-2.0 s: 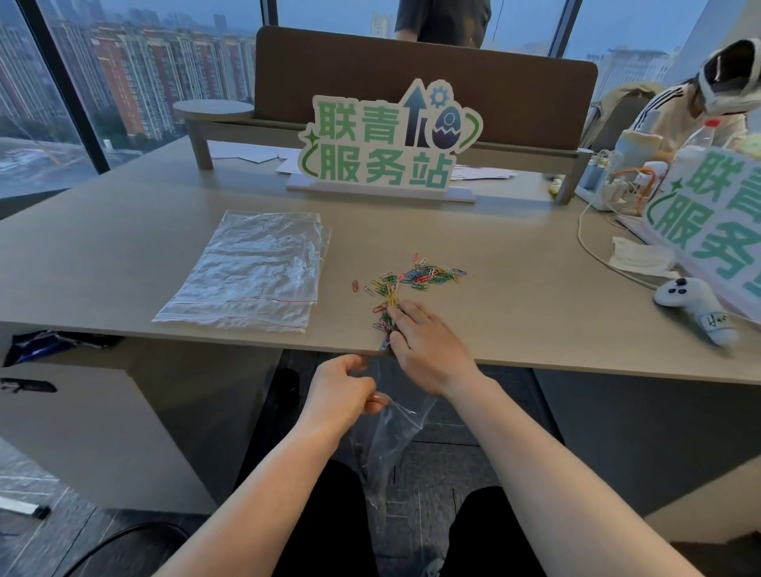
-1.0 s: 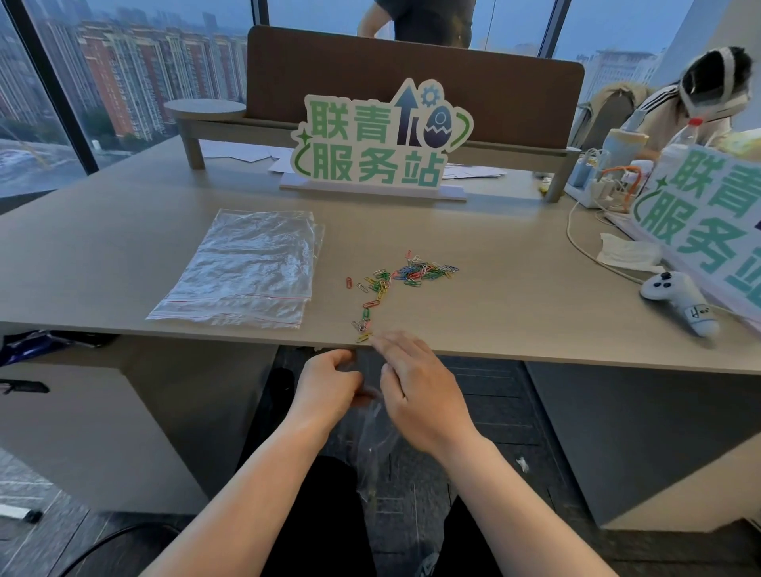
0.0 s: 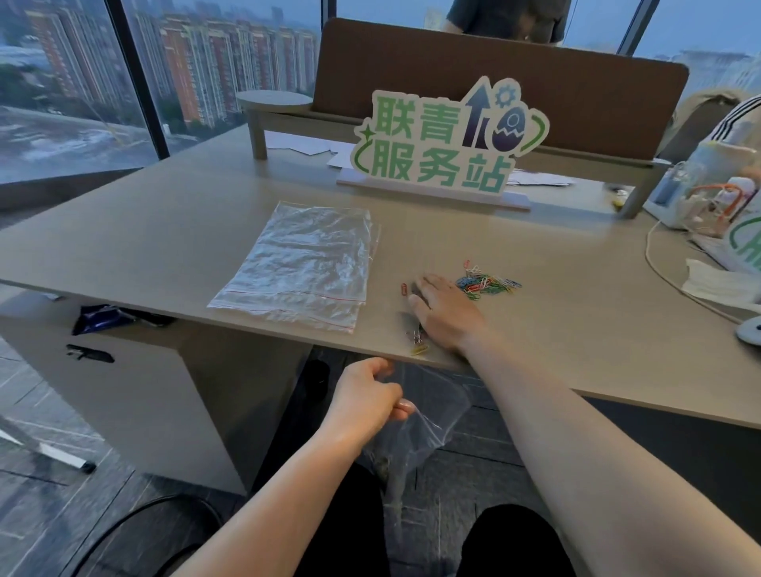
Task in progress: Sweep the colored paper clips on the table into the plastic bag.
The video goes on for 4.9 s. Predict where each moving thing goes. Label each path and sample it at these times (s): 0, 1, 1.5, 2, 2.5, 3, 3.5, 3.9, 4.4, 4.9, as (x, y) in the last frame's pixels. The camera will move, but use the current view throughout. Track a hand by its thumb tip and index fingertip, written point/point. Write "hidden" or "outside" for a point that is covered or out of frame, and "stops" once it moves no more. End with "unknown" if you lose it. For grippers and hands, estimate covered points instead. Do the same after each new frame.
colored paper clips: (473, 287) (484, 284) (484, 284) (484, 284) (484, 284) (484, 284) (476, 283) (469, 278) (458, 285) (442, 310)
clear zip bag: (414, 428) (403, 454) (408, 442) (413, 431) (414, 440) (429, 445) (432, 436) stops
left hand: (390, 392)/(383, 358) (394, 393)/(414, 370) (391, 394)/(392, 360) (389, 393)/(389, 363) (396, 393)/(390, 359) (410, 398)/(402, 361) (404, 398)/(400, 363) (400, 396)/(407, 368) stops
right hand: (412, 296)/(420, 276) (414, 364)/(402, 332) (437, 346)/(416, 311) (414, 312)/(402, 289) (439, 356)/(417, 326) (472, 357)/(447, 331) (479, 288)/(498, 267) (453, 275)/(466, 257) (445, 287)/(448, 265) (436, 312)/(427, 286)

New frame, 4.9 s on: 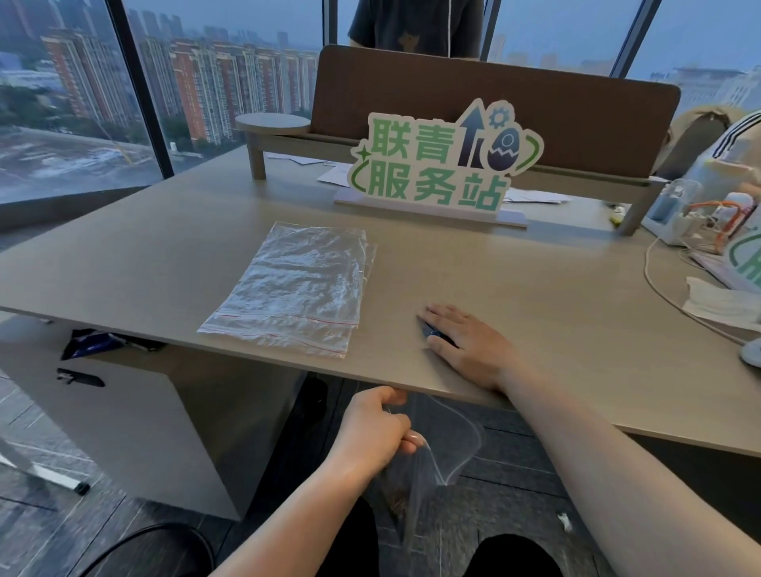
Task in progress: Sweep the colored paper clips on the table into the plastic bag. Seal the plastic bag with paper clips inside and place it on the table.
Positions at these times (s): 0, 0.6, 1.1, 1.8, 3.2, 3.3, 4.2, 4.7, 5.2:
colored paper clips: (436, 333) (430, 359) (433, 364) (428, 364) hidden hidden hidden (430, 570) (444, 381)
clear zip bag: (426, 462) (424, 471) (416, 483) (410, 490) (399, 488) (400, 487) (392, 510) (442, 439) (459, 259)
left hand: (398, 424)/(400, 392) (402, 426)/(399, 388) (408, 427)/(401, 388) (405, 426)/(422, 398) (388, 426)/(391, 387) (388, 428)/(383, 387) (329, 404)/(362, 399) (315, 315)/(326, 309) (366, 91)/(363, 40)
right hand: (430, 335)/(421, 308) (437, 359)/(429, 320) (450, 384)/(447, 341) (441, 421)/(429, 372) (429, 427)/(399, 387) (441, 425)/(413, 389) (404, 447)/(435, 475) (498, 296)/(529, 323) (607, 76)/(624, 101)

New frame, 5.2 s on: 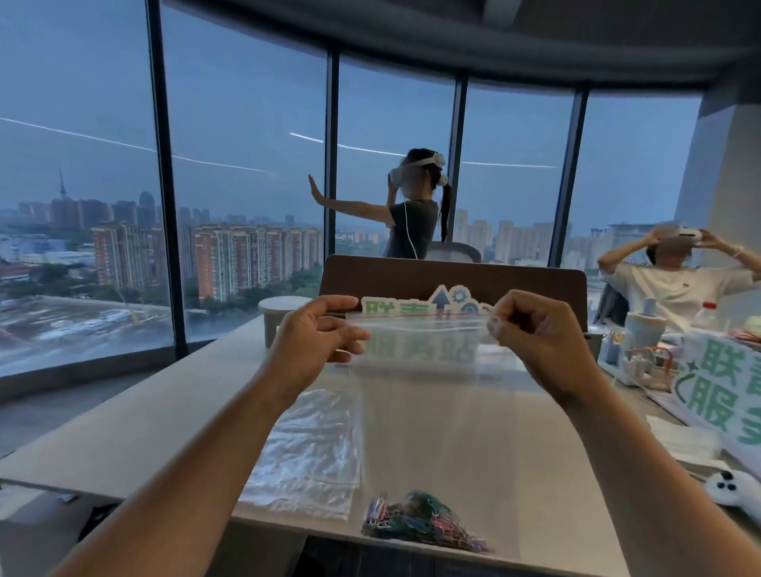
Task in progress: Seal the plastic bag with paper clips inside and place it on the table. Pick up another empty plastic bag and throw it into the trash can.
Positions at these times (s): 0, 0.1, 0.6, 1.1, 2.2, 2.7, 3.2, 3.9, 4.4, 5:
colored paper clips: (422, 523) (423, 510) (434, 497) (435, 493) (435, 496) (438, 500) (439, 499) (440, 496) (445, 499) (443, 505)
clear zip bag: (424, 428) (426, 424) (439, 434) (442, 435) (442, 436) (442, 436) (445, 435) (447, 430) (452, 431) (475, 417)
left hand: (362, 330)/(360, 305) (367, 326)/(364, 314) (390, 343)/(390, 342) (401, 340)/(400, 341) (396, 343)/(399, 347) (394, 342)/(399, 345) (396, 336)/(399, 339) (395, 331)/(400, 334) (362, 370)/(361, 360) (276, 454)/(254, 446)
right hand: (486, 323)/(497, 336) (489, 324)/(498, 334) (470, 329)/(472, 321) (397, 329)/(403, 333) (429, 342)/(433, 348) (480, 347)/(485, 351) (507, 350)/(511, 356) (520, 343)/(533, 351) (466, 340)/(466, 335) (329, 459)/(330, 441)

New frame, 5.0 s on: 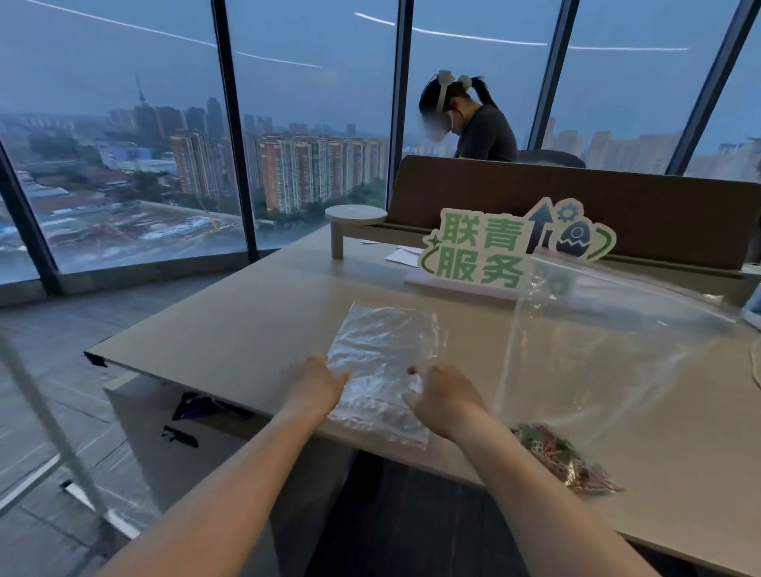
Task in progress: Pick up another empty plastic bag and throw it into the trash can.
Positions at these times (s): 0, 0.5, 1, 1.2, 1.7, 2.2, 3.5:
empty wrinkled plastic bag: (383, 369) (380, 361) (357, 362) (320, 354) (125, 381) outside outside
left hand: (349, 371)/(326, 360) (350, 397)/(324, 377) (324, 385)/(311, 357) (284, 361)/(269, 332) (48, 393)/(64, 368) outside outside
right hand: (407, 386)/(407, 366) (390, 411)/(399, 393) (389, 393)/(384, 403) (352, 375)/(351, 376) (166, 432)/(157, 445) outside outside

